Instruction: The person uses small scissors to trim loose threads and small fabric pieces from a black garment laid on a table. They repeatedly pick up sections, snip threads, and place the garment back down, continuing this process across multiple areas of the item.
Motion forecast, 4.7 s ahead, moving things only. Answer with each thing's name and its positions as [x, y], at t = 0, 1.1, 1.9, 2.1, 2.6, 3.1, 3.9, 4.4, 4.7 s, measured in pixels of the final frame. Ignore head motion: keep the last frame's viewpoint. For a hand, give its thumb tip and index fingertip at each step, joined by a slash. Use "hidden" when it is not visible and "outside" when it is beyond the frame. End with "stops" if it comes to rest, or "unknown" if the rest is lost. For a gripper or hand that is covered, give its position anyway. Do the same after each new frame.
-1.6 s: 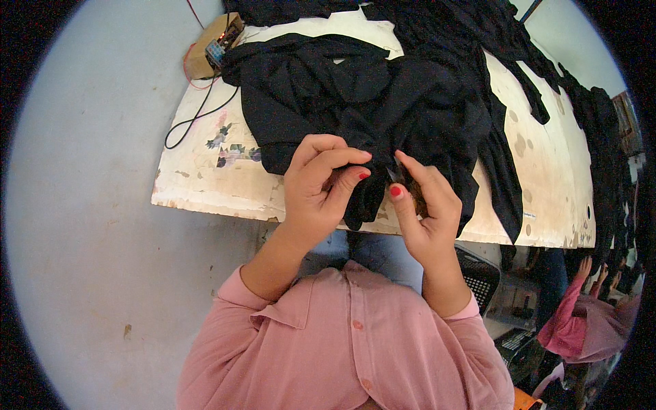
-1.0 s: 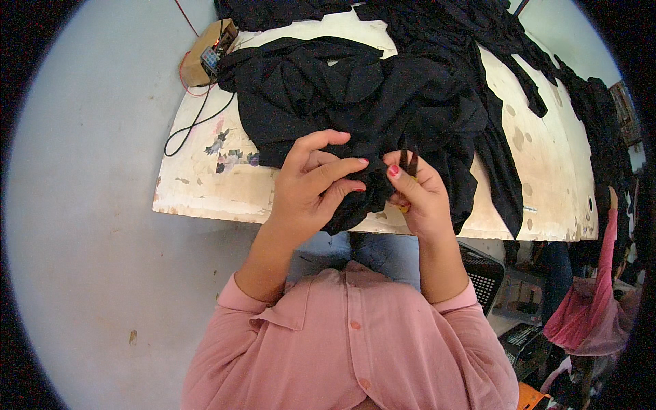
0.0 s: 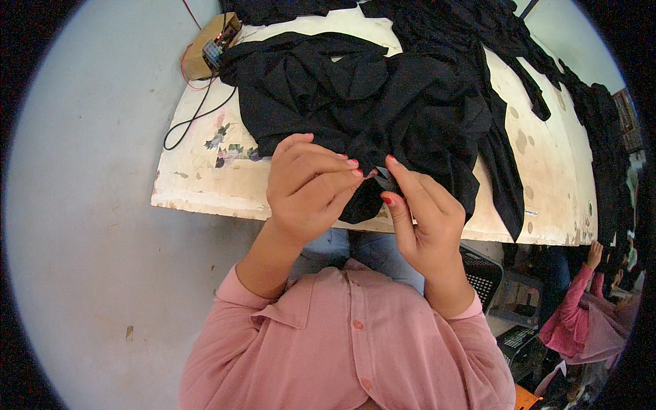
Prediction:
yellow-handled thread snips: [392, 183] [451, 155] [444, 166] [451, 161] [450, 161] [426, 165] [446, 165] [415, 181] [392, 192]
left hand: [356, 175]/[354, 177] [348, 182]/[338, 146] [316, 127]/[320, 137] [247, 110]/[258, 110] [300, 143]/[292, 133] [328, 156]/[316, 119] [325, 152]/[318, 138] [365, 182]/[367, 160] [362, 180]/[359, 163]
right hand: [384, 194]/[389, 159] [423, 152]/[424, 148] [408, 161]/[414, 161] [417, 152]/[419, 154] [414, 164]/[425, 132] [403, 145]/[406, 150] [410, 153]/[429, 157] [386, 171]/[398, 157] [381, 187]/[382, 161]

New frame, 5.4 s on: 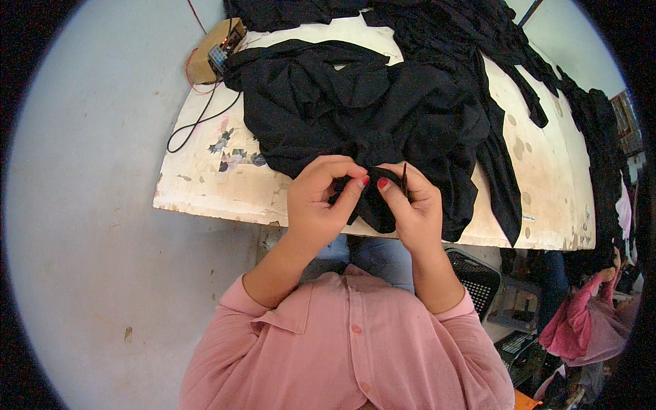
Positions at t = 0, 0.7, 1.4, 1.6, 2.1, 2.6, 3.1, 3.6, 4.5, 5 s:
black shirt: [366, 121] [364, 125] [366, 125] [366, 124] [367, 126] [367, 126] [367, 126] [365, 131] [363, 118] [371, 143]
yellow-handled thread snips: [405, 184] [406, 178] [398, 198] [381, 202] [362, 221] [367, 228] [389, 210] [440, 144] [417, 113] [418, 123]
left hand: [359, 179]/[357, 172] [363, 185]/[364, 147] [355, 192]/[352, 182] [351, 183]/[354, 170] [346, 194]/[350, 178] [355, 199]/[355, 181] [360, 191]/[366, 166] [247, 149]/[244, 122] [283, 89]/[289, 75] [268, 160]/[287, 110]
right hand: [377, 185]/[375, 170] [382, 185]/[373, 179] [372, 195]/[371, 185] [367, 192]/[372, 179] [362, 215]/[361, 197] [368, 217]/[368, 202] [380, 186]/[377, 196] [418, 146]/[447, 119] [411, 119]/[409, 100] [440, 174]/[439, 143]

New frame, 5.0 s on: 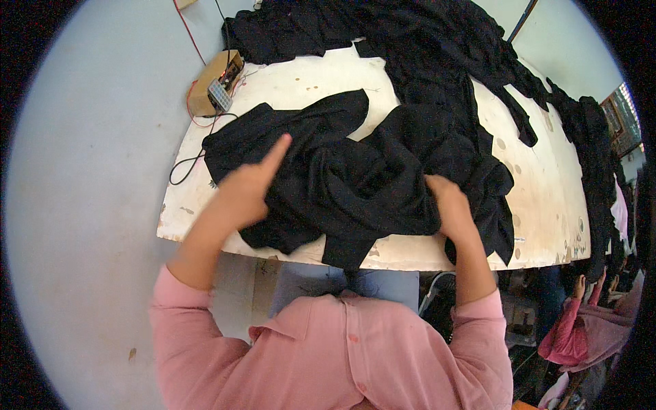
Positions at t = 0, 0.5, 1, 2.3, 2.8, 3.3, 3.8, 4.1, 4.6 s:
black shirt: [364, 179] [365, 118] [372, 143] [358, 172] [364, 170] stops
yellow-handled thread snips: [408, 159] [409, 167] [410, 175] [391, 310] [418, 230] [397, 288] [396, 232] [364, 276] [406, 214]
left hand: [267, 197]/[284, 149] [130, 44]/[146, 25] [325, 146]/[315, 151] [311, 193]/[335, 176] [343, 232]/[356, 198] [331, 217]/[353, 192] [343, 225]/[360, 203] [327, 213]/[351, 206] [361, 227]/[356, 196]
right hand: [430, 205]/[430, 175] [549, 123]/[541, 103] [398, 184]/[414, 158] [378, 327]/[358, 306] [394, 226]/[399, 198] [388, 319]/[364, 281] [388, 227]/[393, 206] [368, 264]/[357, 251] [400, 224]/[411, 190]

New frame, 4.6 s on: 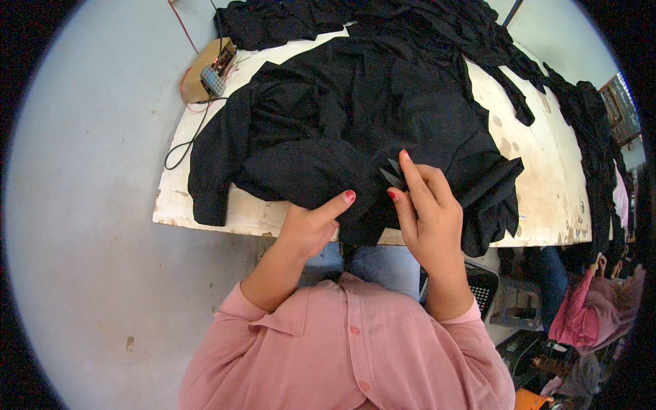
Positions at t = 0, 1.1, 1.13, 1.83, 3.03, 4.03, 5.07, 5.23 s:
yellow-handled thread snips: [399, 179] [405, 206] [400, 201] [388, 193] [372, 203] [382, 189] [385, 222] [408, 243]
left hand: [353, 195]/[347, 165] [353, 203]/[353, 181] [352, 203]/[352, 180] [353, 211]/[350, 170] [356, 212]/[359, 189] [353, 206]/[349, 172] [352, 199]/[349, 185] [353, 202]/[346, 184]
right hand: [393, 191]/[402, 154] [389, 206]/[396, 169] [388, 204]/[395, 168] [386, 203]/[389, 182] [373, 194]/[369, 179] [381, 200]/[384, 170] [359, 239]/[357, 227] [379, 255]/[379, 239]

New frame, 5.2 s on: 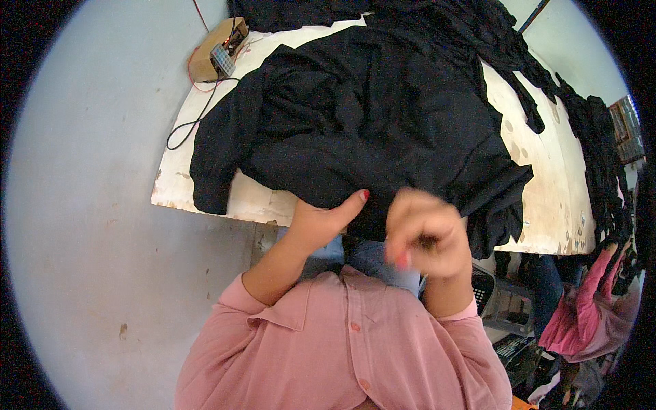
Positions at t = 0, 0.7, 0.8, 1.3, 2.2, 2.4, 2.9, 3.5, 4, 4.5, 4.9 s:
yellow-handled thread snips: [423, 242] [391, 172] [389, 173] [397, 168] [380, 173] [402, 195] [394, 174] [442, 161] [475, 150] [434, 162] [429, 194]
left hand: [366, 195]/[360, 175] [347, 182]/[341, 157] [348, 184]/[343, 160] [354, 188]/[349, 160] [350, 189]/[350, 155] [329, 178]/[340, 151] [329, 177]/[335, 150] [301, 157]/[333, 138] [296, 158]/[327, 142] [300, 161]/[335, 145] [294, 155]/[328, 139]
right hand: [393, 252]/[394, 236] [393, 185]/[395, 152] [389, 186]/[393, 153] [394, 178]/[398, 148] [379, 183]/[386, 156] [381, 190]/[385, 166] [377, 166]/[380, 144] [410, 151]/[413, 144] [449, 136]/[448, 134] [404, 154]/[405, 150] [405, 190]/[414, 169]

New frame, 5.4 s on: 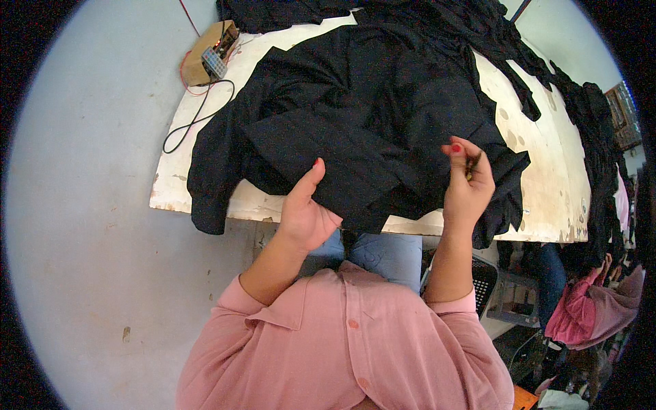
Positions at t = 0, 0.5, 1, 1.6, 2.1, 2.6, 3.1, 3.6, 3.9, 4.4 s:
yellow-handled thread snips: [469, 167] [412, 220] [435, 178] [474, 135] [454, 139] [360, 150] [381, 135] [397, 176] [381, 188] [366, 201]
left hand: [316, 161]/[346, 149] [314, 152]/[348, 141] [338, 180]/[309, 154] [237, 72]/[243, 60] [271, 123]/[275, 119] [298, 144]/[301, 116] [240, 158]/[242, 149] [336, 170]/[331, 140] [328, 162]/[329, 153] [331, 178]/[340, 148]
right hand: [447, 146]/[446, 141] [379, 218]/[380, 200] [414, 171]/[414, 150] [466, 140]/[465, 113] [436, 146]/[446, 129] [341, 148]/[341, 136] [353, 137]/[358, 133] [365, 167]/[371, 148] [363, 189]/[363, 172] [368, 203]/[355, 186]

